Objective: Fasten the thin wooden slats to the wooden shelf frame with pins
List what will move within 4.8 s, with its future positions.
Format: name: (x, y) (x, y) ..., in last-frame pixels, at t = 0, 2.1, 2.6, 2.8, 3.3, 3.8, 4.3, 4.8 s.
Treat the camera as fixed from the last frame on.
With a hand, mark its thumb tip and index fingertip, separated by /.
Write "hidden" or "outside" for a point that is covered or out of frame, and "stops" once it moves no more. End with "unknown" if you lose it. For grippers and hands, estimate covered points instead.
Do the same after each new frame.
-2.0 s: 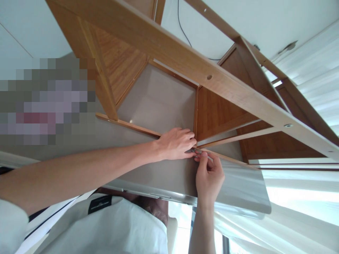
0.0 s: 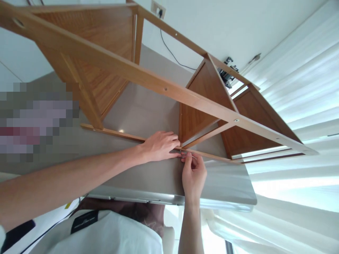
small metal hex key: (188, 153) (181, 158) (189, 156) (192, 155) (199, 177) (230, 177) (207, 162) (189, 150)
right hand: (189, 153)/(187, 155) (186, 157)/(187, 157) (189, 158)/(187, 156) (191, 159)/(187, 157) (198, 181)/(192, 177) (231, 181)/(222, 175) (191, 155)/(189, 150) (190, 151)/(190, 151)

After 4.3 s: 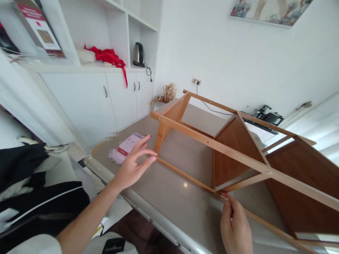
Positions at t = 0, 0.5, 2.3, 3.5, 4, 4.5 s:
small metal hex key: (249, 221) (224, 198) (242, 202) hidden hidden (189, 137)
left hand: (155, 157)/(156, 156) (162, 167)/(164, 168) (160, 174)/(160, 171) (157, 141)/(161, 143) (163, 137)/(166, 139) (161, 141)/(165, 143)
right hand: (226, 202)/(224, 197) (225, 198)/(225, 199) (247, 204)/(240, 204) (196, 135)/(193, 137) unknown

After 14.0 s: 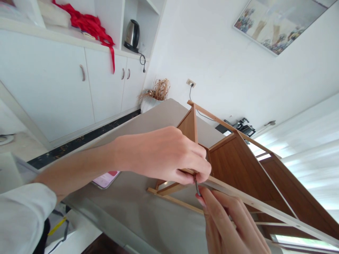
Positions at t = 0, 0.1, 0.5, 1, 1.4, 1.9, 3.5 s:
left hand: (198, 170)/(193, 172) (197, 170)/(194, 176) (196, 172)/(194, 182) (195, 171)/(194, 183) (194, 171)/(198, 177) unknown
right hand: (203, 196)/(200, 193) (206, 197)/(202, 193) (212, 201)/(201, 192) (212, 200)/(202, 191) (198, 195)/(196, 191) (191, 194)/(186, 191) (199, 195)/(194, 190)

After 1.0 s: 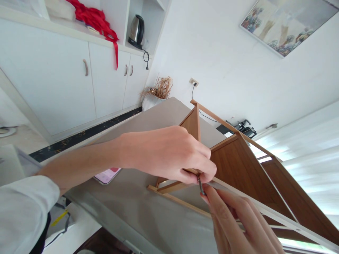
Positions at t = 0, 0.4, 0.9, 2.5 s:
left hand: (199, 171)/(197, 183) (198, 171)/(201, 177) unknown
right hand: (214, 200)/(205, 191) (201, 195)/(199, 191) (194, 194)/(188, 191) (202, 195)/(197, 189)

